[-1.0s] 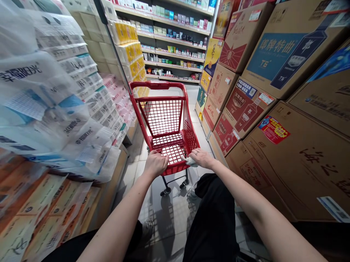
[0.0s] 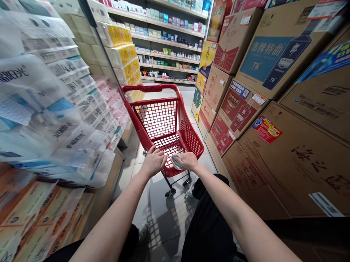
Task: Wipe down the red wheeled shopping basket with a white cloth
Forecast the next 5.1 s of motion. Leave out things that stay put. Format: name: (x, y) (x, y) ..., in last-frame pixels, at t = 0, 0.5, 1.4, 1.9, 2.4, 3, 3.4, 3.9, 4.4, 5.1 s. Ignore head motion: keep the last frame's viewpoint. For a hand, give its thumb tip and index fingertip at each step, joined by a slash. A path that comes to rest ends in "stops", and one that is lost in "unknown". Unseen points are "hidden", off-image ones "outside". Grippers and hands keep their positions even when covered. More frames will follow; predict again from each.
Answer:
red wheeled shopping basket: (166, 134) (162, 133) (159, 136) (152, 135) (148, 136) (145, 138) (141, 139) (142, 140) (148, 139) (150, 140)
white cloth: (177, 162) (176, 168) (191, 155) (189, 160) (187, 158) (188, 154) (190, 152) (192, 152) (176, 151) (193, 148)
left hand: (167, 156)/(164, 162) (170, 158)/(166, 163) (172, 155)/(166, 152) (175, 153)/(168, 151) (176, 152)/(168, 151) (166, 152)/(163, 151) (156, 150)/(151, 150) (157, 150)/(153, 152) (164, 150)/(160, 151) (152, 148)/(147, 150)
right hand: (173, 157)/(178, 160) (174, 165)/(177, 163) (191, 150)/(194, 156) (189, 159)/(190, 156) (191, 159)/(189, 153) (185, 154)/(189, 151) (185, 152)/(189, 148) (195, 153)/(191, 148) (181, 149)/(180, 147) (197, 148)/(196, 145)

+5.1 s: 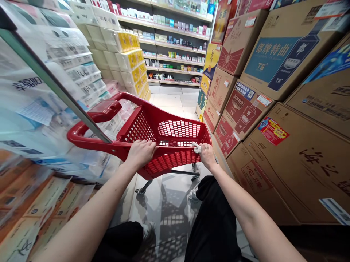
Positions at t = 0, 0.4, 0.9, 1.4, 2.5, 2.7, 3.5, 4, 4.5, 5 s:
white cloth: (197, 148) (173, 148) (194, 147) (193, 146) (166, 149) (174, 148) (181, 149) (202, 147) (200, 146) (189, 151)
right hand: (201, 149)/(200, 145) (179, 148)/(177, 145) (199, 148)/(197, 144) (197, 147)/(195, 142) (170, 149)/(169, 145) (178, 149)/(177, 145) (184, 148)/(183, 145) (205, 148)/(204, 145) (199, 143)/(199, 145) (189, 150)/(190, 147)

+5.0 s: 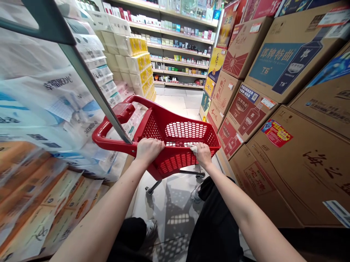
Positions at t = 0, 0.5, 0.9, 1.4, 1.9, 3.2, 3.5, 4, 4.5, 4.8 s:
white cloth: (194, 149) (184, 146) (186, 147) (183, 149) (189, 149) (186, 145) (196, 145) (193, 146) (187, 152) (182, 153)
right hand: (194, 148)/(195, 145) (181, 141)/(184, 146) (186, 142)/(184, 143) (186, 148)/(185, 144) (191, 148)/(189, 144) (185, 140)/(188, 147) (195, 141)/(196, 144) (191, 142)/(195, 148) (187, 150)/(187, 145) (181, 153)/(184, 144)

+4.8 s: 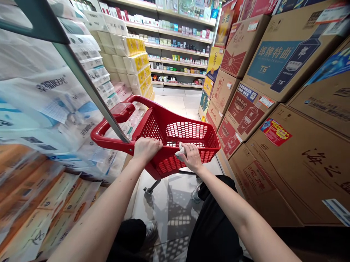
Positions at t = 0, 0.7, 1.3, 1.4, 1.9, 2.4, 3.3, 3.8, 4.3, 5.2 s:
red wheeled shopping basket: (165, 140) (164, 138) (166, 138) (165, 138) (166, 137) (167, 137) (169, 136) (168, 136) (167, 135) (172, 133)
white cloth: (180, 154) (210, 149) (174, 150) (184, 150) (171, 150) (181, 149) (185, 147) (185, 147) (168, 148) (175, 145)
left hand: (160, 142)/(156, 147) (162, 140)/(158, 145) (163, 140)/(158, 146) (163, 141)/(158, 146) (163, 141)/(159, 146) (157, 143)/(156, 144) (142, 128)/(130, 121) (143, 132)/(133, 131) (146, 131)/(134, 130) (157, 130)/(148, 131)
right hand: (179, 154)/(182, 144) (210, 147)/(210, 143) (174, 148)/(174, 142) (183, 149)/(183, 144) (171, 148)/(172, 143) (180, 148)/(180, 143) (184, 145)/(185, 143) (184, 145)/(185, 141) (167, 146)/(167, 141) (176, 145)/(174, 135)

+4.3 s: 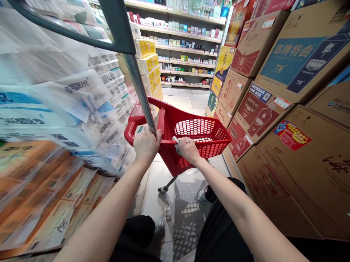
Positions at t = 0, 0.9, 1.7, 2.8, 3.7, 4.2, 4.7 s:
red wheeled shopping basket: (179, 135) (184, 133) stops
white cloth: (179, 148) (186, 145) (196, 142) (202, 140) (189, 141) (183, 138) (188, 140)
left hand: (160, 131)/(148, 129) (171, 130)/(161, 131) (173, 130)/(163, 131) (175, 133)/(165, 133) (176, 135)/(163, 139) (175, 134)/(166, 137) (176, 134)/(165, 137)
right hand: (178, 146)/(178, 140) (187, 145)/(185, 135) (198, 141)/(196, 137) (205, 140)/(203, 136) (190, 142)/(190, 134) (187, 146)/(185, 140) (186, 146)/(185, 146)

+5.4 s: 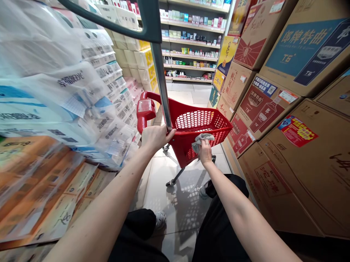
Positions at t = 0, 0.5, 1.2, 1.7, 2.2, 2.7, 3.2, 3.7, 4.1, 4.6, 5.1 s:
white cloth: (201, 142) (193, 149) (190, 138) (196, 133) (191, 135) (180, 132) (180, 133) (181, 133) (180, 134) (180, 134) (183, 136)
left hand: (176, 129)/(165, 133) (178, 128)/(167, 132) (176, 129)/(165, 133) (175, 129)/(166, 134) (175, 130)/(165, 134) (176, 129)/(167, 132) (177, 133)/(166, 133) (167, 129)/(157, 138) (164, 127)/(158, 134) (166, 127)/(161, 134) (169, 128)/(164, 134)
right hand: (199, 144)/(199, 139) (190, 152)/(189, 149) (192, 134)/(193, 134) (197, 131)/(196, 130) (193, 132)/(192, 130) (179, 131)/(177, 131) (180, 127)/(180, 129) (182, 126)/(181, 128) (177, 143)/(180, 132) (181, 131)/(178, 128) (182, 123)/(177, 125)

